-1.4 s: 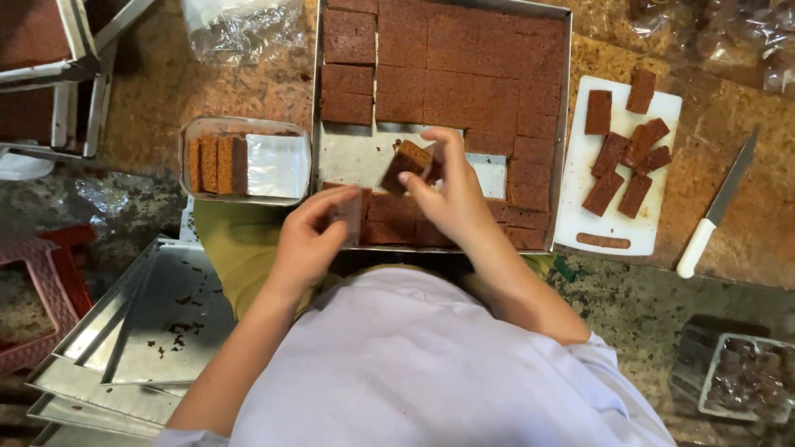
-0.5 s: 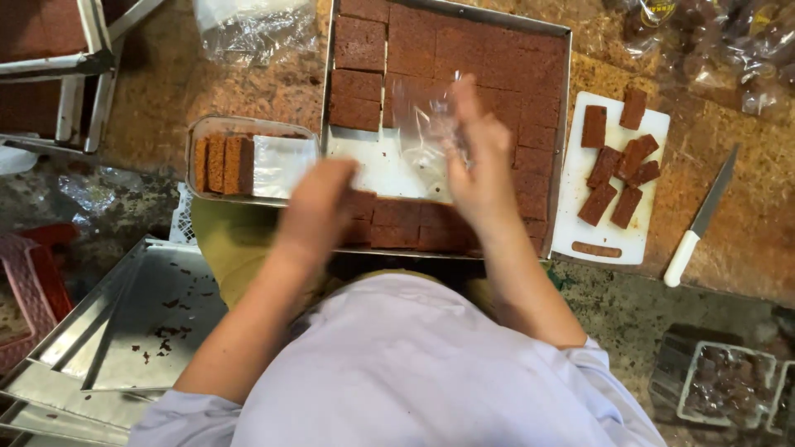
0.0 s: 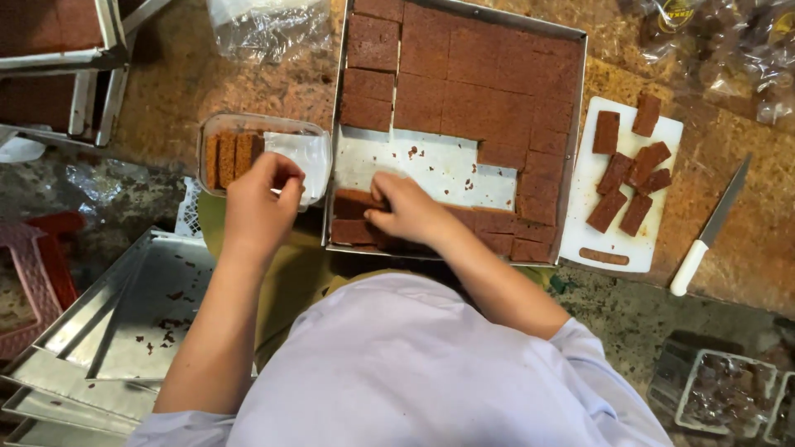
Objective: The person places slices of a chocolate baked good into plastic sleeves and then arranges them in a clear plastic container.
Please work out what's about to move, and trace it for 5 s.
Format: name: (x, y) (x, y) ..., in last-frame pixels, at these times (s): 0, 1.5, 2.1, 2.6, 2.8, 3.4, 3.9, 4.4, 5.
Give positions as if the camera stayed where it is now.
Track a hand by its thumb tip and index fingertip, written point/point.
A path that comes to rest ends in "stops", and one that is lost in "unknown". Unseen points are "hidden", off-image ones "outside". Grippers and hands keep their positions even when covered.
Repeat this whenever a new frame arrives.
chocolate cake slice: (352, 232) (352, 232) (361, 175) (390, 163) (403, 157) hidden hidden hidden hidden
chocolate cake slice: (406, 216) (406, 216) hidden hidden hidden (402, 214) (431, 182) (413, 162) hidden
clear plastic sleeve: hidden hidden (303, 170) (364, 130) (405, 150) hidden hidden hidden hidden
clear plastic sleeve: hidden hidden hidden hidden hidden (299, 159) (346, 149) (405, 137) hidden
left hand: (302, 177)/(300, 174) (322, 180)/(321, 165) (297, 180)/(315, 158) (371, 195)/(390, 156) (427, 232)/(450, 205) (318, 172)/(315, 168) (384, 210)/(409, 166) (420, 209)/(435, 173) (328, 189)/(318, 178)
right hand: (369, 213)/(378, 194) (467, 133)/(495, 101) (366, 188)/(370, 152) (387, 199)/(376, 183) (422, 163)/(437, 134) (404, 218)/(413, 179) (429, 203)/(467, 185) (428, 182)/(430, 170) (441, 189)/(442, 152)

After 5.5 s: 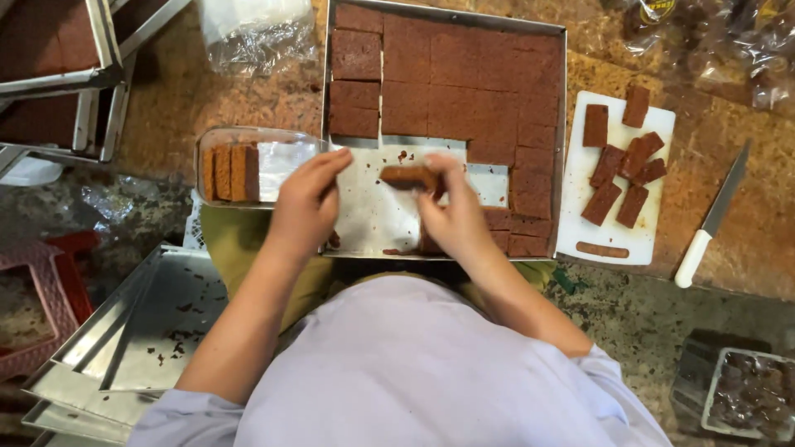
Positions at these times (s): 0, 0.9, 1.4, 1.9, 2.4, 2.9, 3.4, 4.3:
chocolate cake slice: (435, 220) (435, 220) (447, 211) (388, 189) (370, 201) (409, 155) (458, 100) hidden
chocolate cake slice: (430, 245) (430, 245) (430, 245) (430, 245) (430, 245) (430, 245) (430, 245) (440, 191)
clear plastic sleeve: hidden hidden (292, 171) (360, 145) (372, 199) (415, 148) (464, 91) hidden
left hand: (332, 182)/(351, 160) (318, 193)/(317, 176) (308, 185)/(303, 177) (367, 192)/(381, 153) (410, 233)/(436, 210) (433, 223)/(453, 185) (319, 188)/(310, 178) (314, 196)/(307, 190)
right hand: (414, 195)/(424, 168) (495, 152)/(523, 97) (453, 225)/(450, 204) (385, 200)/(377, 192) (415, 205)/(405, 173) (413, 205)/(427, 193) (471, 159)/(505, 106) (445, 201)/(464, 170)

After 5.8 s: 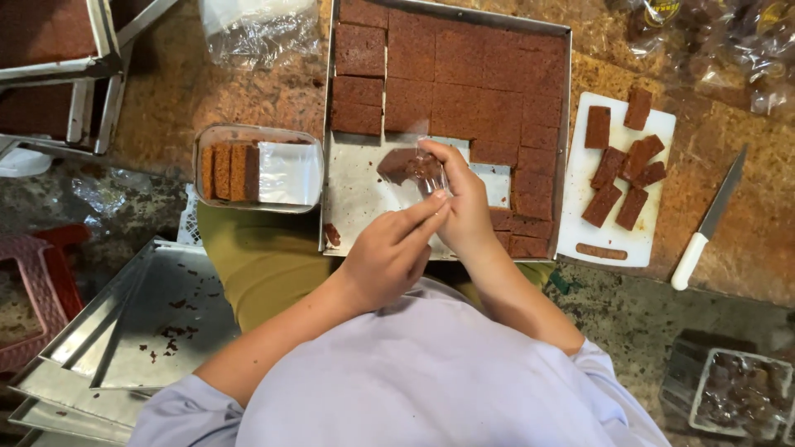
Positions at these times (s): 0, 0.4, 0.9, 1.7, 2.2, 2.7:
chocolate cake slice: (407, 166) (409, 175) (442, 166) (381, 224) (395, 226) (482, 127)
clear plastic sleeve: (416, 164) (412, 176) (449, 163) (424, 222) (418, 212) (494, 113)
left hand: (423, 229)/(448, 201) (430, 232)/(453, 198) (459, 256)/(489, 233) (409, 231)/(402, 185) (399, 201)/(403, 180) (398, 209)/(399, 191)
right hand: (430, 182)/(426, 139) (443, 191)/(441, 182) (473, 181)/(460, 186) (460, 172)/(469, 160) (400, 235)/(395, 205) (513, 170)/(511, 149)

